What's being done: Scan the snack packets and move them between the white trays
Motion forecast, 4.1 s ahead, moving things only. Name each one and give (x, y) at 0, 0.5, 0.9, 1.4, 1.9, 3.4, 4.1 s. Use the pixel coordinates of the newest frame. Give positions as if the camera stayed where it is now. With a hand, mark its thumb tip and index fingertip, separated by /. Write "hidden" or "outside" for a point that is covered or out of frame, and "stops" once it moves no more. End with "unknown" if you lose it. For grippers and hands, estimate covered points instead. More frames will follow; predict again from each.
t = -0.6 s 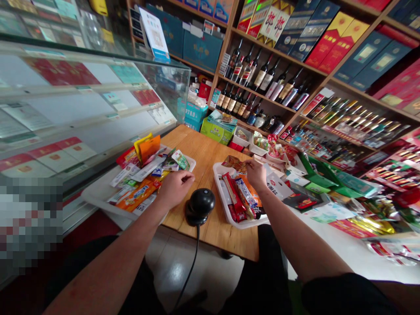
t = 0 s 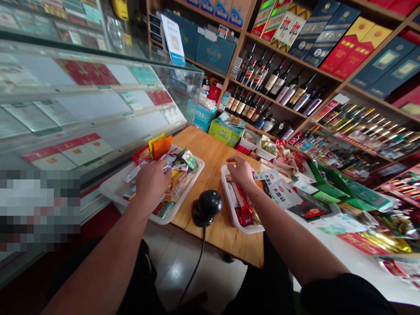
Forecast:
slim white stick packet: (171, 159) (171, 159) (171, 159) (166, 165) (184, 175) (215, 181) (221, 181)
left hand: (171, 169)/(169, 167) (161, 178)/(152, 179) (158, 179)/(153, 177) (161, 174)/(158, 179) (178, 184)/(175, 175) (205, 181)/(204, 185) (208, 177)/(210, 180)
right hand: (231, 165)/(226, 162) (210, 168)/(206, 167) (206, 170)/(203, 169) (199, 170)/(197, 168) (195, 165)/(200, 163) (227, 182)/(227, 184) (235, 184)/(232, 185)

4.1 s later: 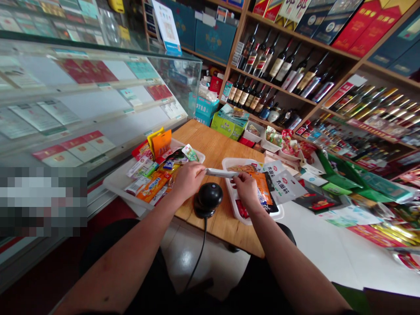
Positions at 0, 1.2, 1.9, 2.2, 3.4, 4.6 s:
slim white stick packet: (222, 173) (244, 197) stops
orange snack packet with blue lettering: (153, 186) (153, 186) (153, 186) (153, 186) (166, 173) (217, 172)
left hand: (206, 170)/(208, 172) (236, 242)/(238, 233) (141, 288)/(126, 264) (140, 245)/(134, 237) (162, 185)/(159, 177) (225, 192)/(219, 193)
right hand: (234, 176)/(232, 177) (260, 227)/(256, 224) (222, 291)/(219, 290) (221, 285)/(216, 285) (228, 261)/(222, 262) (235, 187)/(230, 190)

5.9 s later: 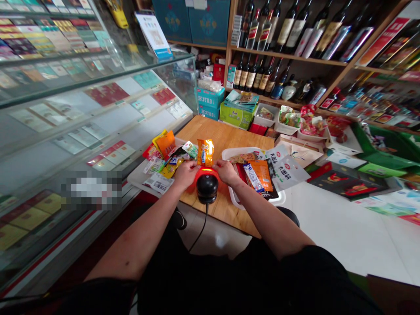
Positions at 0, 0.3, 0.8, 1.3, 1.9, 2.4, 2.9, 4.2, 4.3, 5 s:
orange snack packet with blue lettering: (205, 153) (206, 155) (205, 157) (205, 156) (224, 147) (233, 163) stops
white chocolate-nut snack packet: (159, 184) (159, 184) (159, 184) (159, 184) (159, 184) (159, 184) (163, 181) (153, 172) (153, 172) (201, 197)
left hand: (201, 166)/(201, 168) (201, 167)/(201, 169) (200, 169)/(199, 171) (200, 168)/(200, 170) (219, 160)/(218, 164) (225, 164)/(225, 165) (165, 183)/(164, 183) (152, 174)/(151, 175) (153, 173)/(151, 172) (196, 190)/(198, 189)
right hand: (214, 166)/(216, 171) (214, 167)/(215, 171) (212, 169)/(213, 173) (213, 167)/(214, 171) (233, 161)/(231, 164) (258, 169)/(255, 167) (233, 204)/(229, 205) (214, 211)/(210, 212) (214, 212)/(210, 212) (217, 206)/(216, 205)

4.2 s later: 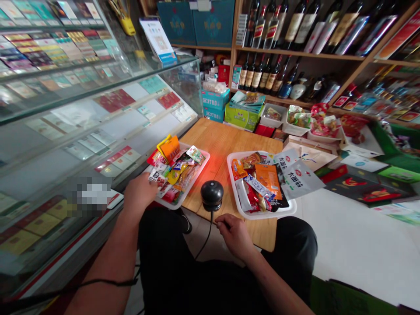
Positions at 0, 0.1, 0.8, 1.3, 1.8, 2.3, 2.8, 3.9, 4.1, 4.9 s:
white chocolate-nut snack packet: (157, 179) (157, 178) (205, 206) (213, 210) (218, 218) (211, 208) (205, 173) (206, 174) stops
left hand: (156, 182)/(155, 182) (156, 181)/(155, 180) (200, 202)/(202, 199) (207, 213)/(209, 206) (210, 218)/(207, 202) (205, 209)/(202, 208) (190, 173)/(193, 172) (195, 170)/(197, 171) (196, 170)/(197, 170) (200, 170)/(200, 171)
right hand: (220, 223)/(215, 224) (219, 223)/(214, 224) (223, 219)/(222, 217) (231, 222)/(234, 225) (236, 221)/(240, 219) (232, 205)/(233, 207) (225, 170)/(224, 173) (222, 173)/(220, 173) stops

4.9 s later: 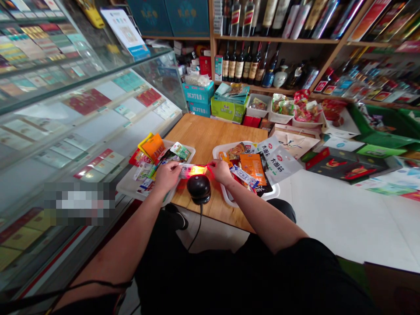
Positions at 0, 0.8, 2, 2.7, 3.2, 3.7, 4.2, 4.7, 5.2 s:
white chocolate-nut snack packet: (194, 171) (235, 160) (253, 167) stops
left hand: (182, 166)/(184, 166) (226, 151)/(227, 151) (160, 194)/(155, 185) (147, 225)/(130, 220) (152, 214)/(144, 214) unknown
right hand: (210, 167)/(208, 168) (256, 165)/(253, 165) (277, 202)/(281, 199) (275, 206)/(281, 206) (278, 209)/(284, 208) (281, 214)/(289, 211) (266, 229)/(281, 221) (261, 241)/(272, 234) (264, 243)/(274, 237)

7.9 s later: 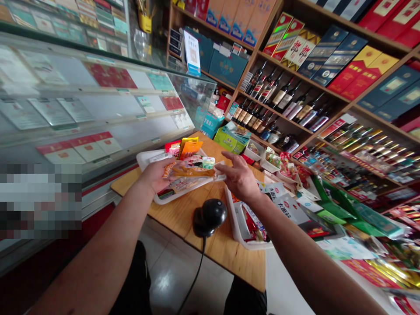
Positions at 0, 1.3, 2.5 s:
long clear packet with orange snack: (194, 170) (204, 169) (222, 167)
left hand: (178, 161)/(181, 161) (209, 178)/(206, 180) (217, 179)/(216, 175)
right hand: (224, 173)/(215, 169) (221, 186)/(222, 192) (227, 182)/(229, 182)

